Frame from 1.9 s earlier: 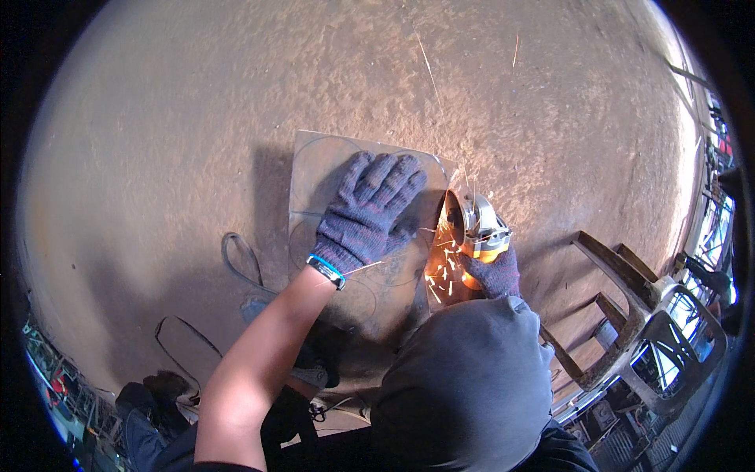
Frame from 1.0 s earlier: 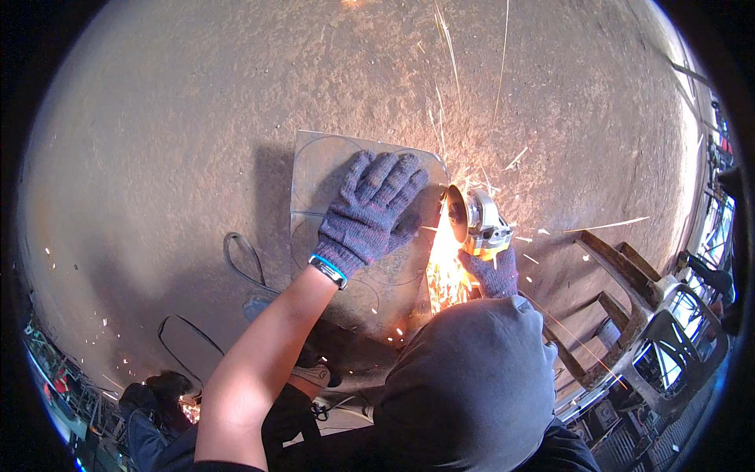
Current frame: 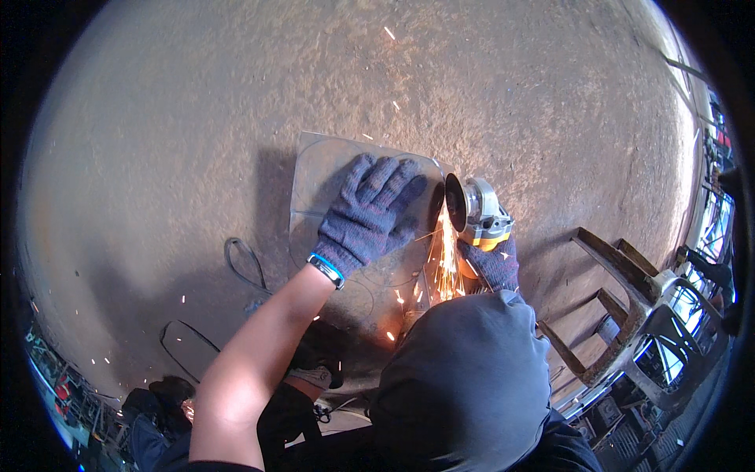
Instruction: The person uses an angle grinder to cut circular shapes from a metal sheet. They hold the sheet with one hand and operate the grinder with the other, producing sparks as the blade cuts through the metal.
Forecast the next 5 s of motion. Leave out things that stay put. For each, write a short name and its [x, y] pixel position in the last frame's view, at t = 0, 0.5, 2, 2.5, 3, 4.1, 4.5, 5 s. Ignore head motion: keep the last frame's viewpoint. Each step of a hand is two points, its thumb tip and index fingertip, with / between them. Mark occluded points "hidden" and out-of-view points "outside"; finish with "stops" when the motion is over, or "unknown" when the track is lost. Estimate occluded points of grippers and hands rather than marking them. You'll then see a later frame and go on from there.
orange and silver angle grinder: [485, 224] [485, 224] [486, 241] [477, 233] [476, 233] [478, 227] stops
right hand: [457, 244]/[481, 209] [455, 243]/[479, 211] [461, 257]/[481, 225] [455, 250]/[472, 221] [452, 250]/[474, 217] [451, 241]/[472, 209] [452, 236]/[467, 211] [453, 236]/[467, 213]

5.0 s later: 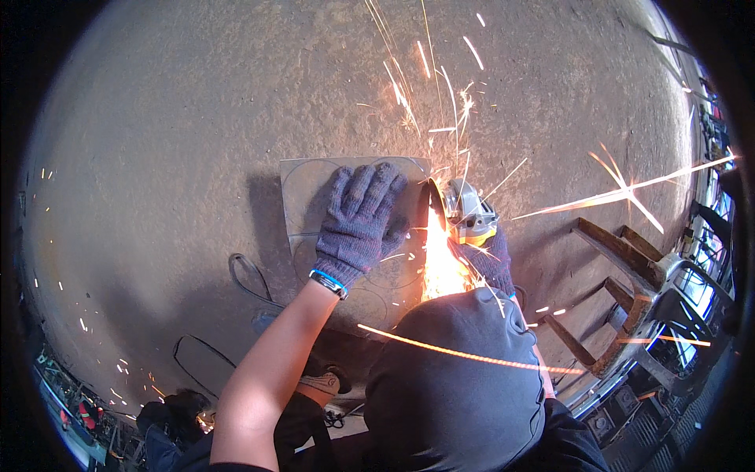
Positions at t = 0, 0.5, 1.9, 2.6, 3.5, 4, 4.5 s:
orange and silver angle grinder: [472, 223] [472, 223] [481, 218] [478, 215] [480, 212] [478, 215] [491, 228]
left hand: [401, 227]/[401, 179] [401, 224]/[400, 178] [404, 226]/[402, 179] [404, 225]/[404, 179] [404, 225]/[402, 181] [403, 226]/[403, 178] [388, 216]/[388, 177]
right hand: [448, 237]/[462, 214] [448, 243]/[464, 215] [459, 240]/[472, 206] [454, 235]/[469, 204] [456, 235]/[470, 202] [456, 235]/[472, 204] [472, 250]/[482, 217]

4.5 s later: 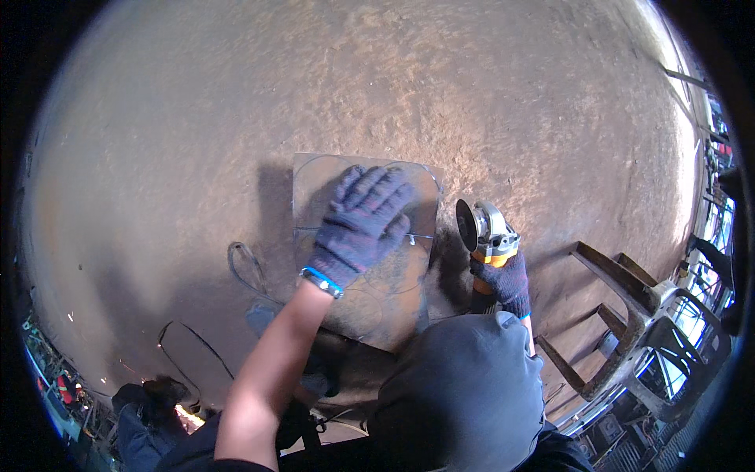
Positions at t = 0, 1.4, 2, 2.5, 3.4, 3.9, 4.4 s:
orange and silver angle grinder: [493, 243] [497, 245] [478, 201] [494, 176] [514, 210] [507, 260] [501, 252]
metal sheet marked with circles: [363, 248] [366, 236] [367, 209] [371, 210] [357, 257] [352, 258] [367, 252]
left hand: [394, 220]/[399, 181] [328, 185]/[311, 198] [323, 182]/[301, 172] [410, 181]/[403, 162] [429, 203]/[423, 171] [441, 189]/[427, 171] [413, 172]/[398, 161]
right hand: [472, 263]/[485, 231] [474, 265]/[483, 241] [467, 227]/[473, 217] [475, 203]/[481, 206] [495, 232]/[499, 224] [484, 281]/[494, 262] [480, 275]/[487, 255]

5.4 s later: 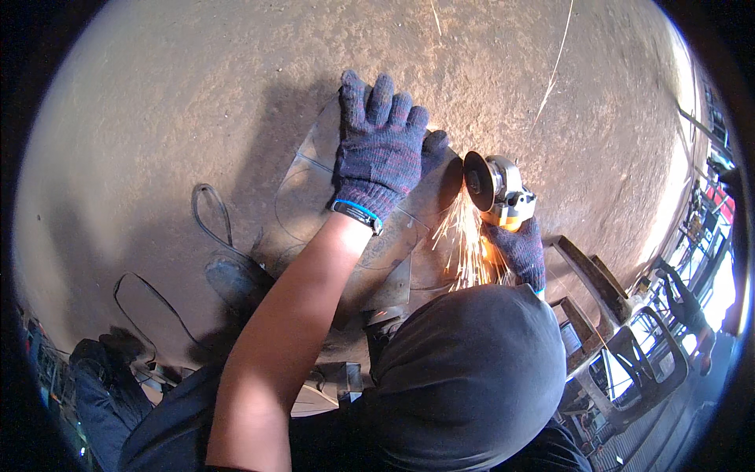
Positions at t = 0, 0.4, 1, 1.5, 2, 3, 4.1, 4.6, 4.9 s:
orange and silver angle grinder: [506, 204] [505, 203] [505, 205] [503, 205] [502, 205] [501, 207] [499, 208] [496, 210] [507, 220]

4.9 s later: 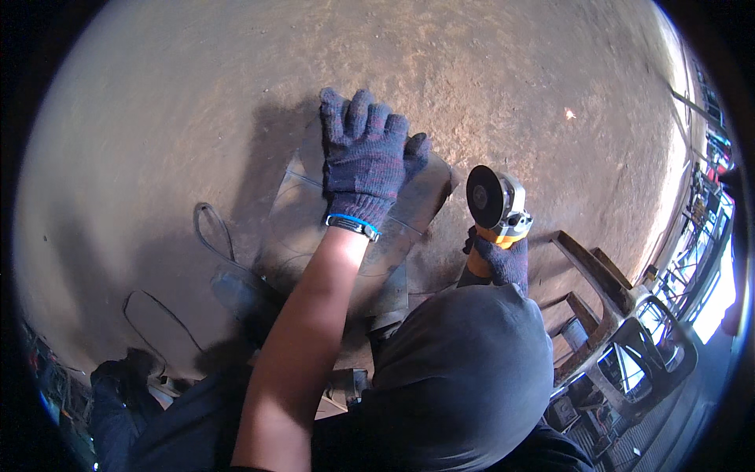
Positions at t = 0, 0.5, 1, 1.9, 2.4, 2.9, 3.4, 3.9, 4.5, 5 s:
orange and silver angle grinder: [501, 219] [487, 225] [477, 231] [485, 219] [482, 220] [484, 218] [485, 215] [484, 215] [481, 217] [478, 221]
right hand: [472, 238]/[488, 216] [461, 246]/[477, 222] [449, 246]/[467, 222] [453, 234]/[477, 211] [451, 229]/[473, 200] [453, 230]/[471, 205] [455, 233]/[474, 204] stops

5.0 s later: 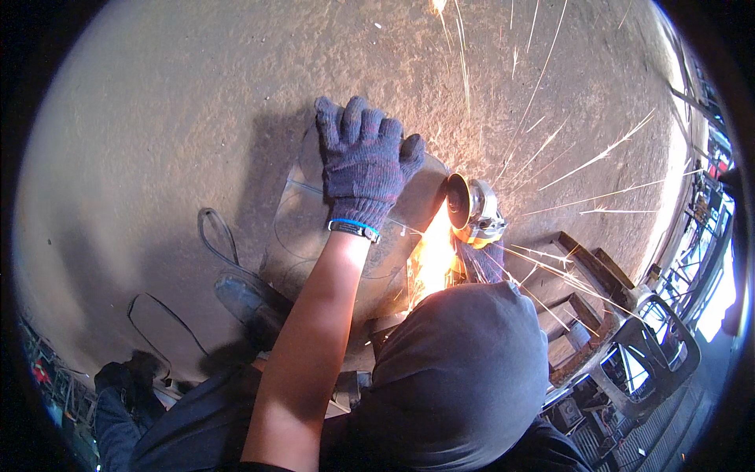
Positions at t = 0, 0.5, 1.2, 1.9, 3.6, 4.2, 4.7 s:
orange and silver angle grinder: [478, 223] [478, 224] [504, 224] [492, 211] [497, 199] stops
metal sheet marked with circles: [350, 225] [350, 225] [351, 225] [352, 223] [362, 216] stops
left hand: [417, 141]/[393, 134] [415, 138]/[392, 134] [415, 139]/[393, 133] [419, 139]/[395, 131] [433, 137]/[408, 129] [435, 137]/[412, 129] [438, 135]/[415, 127]
right hand: [450, 238]/[472, 208] [448, 237]/[462, 217] [474, 244]/[489, 221] [468, 233]/[478, 211] [473, 221]/[482, 197] stops

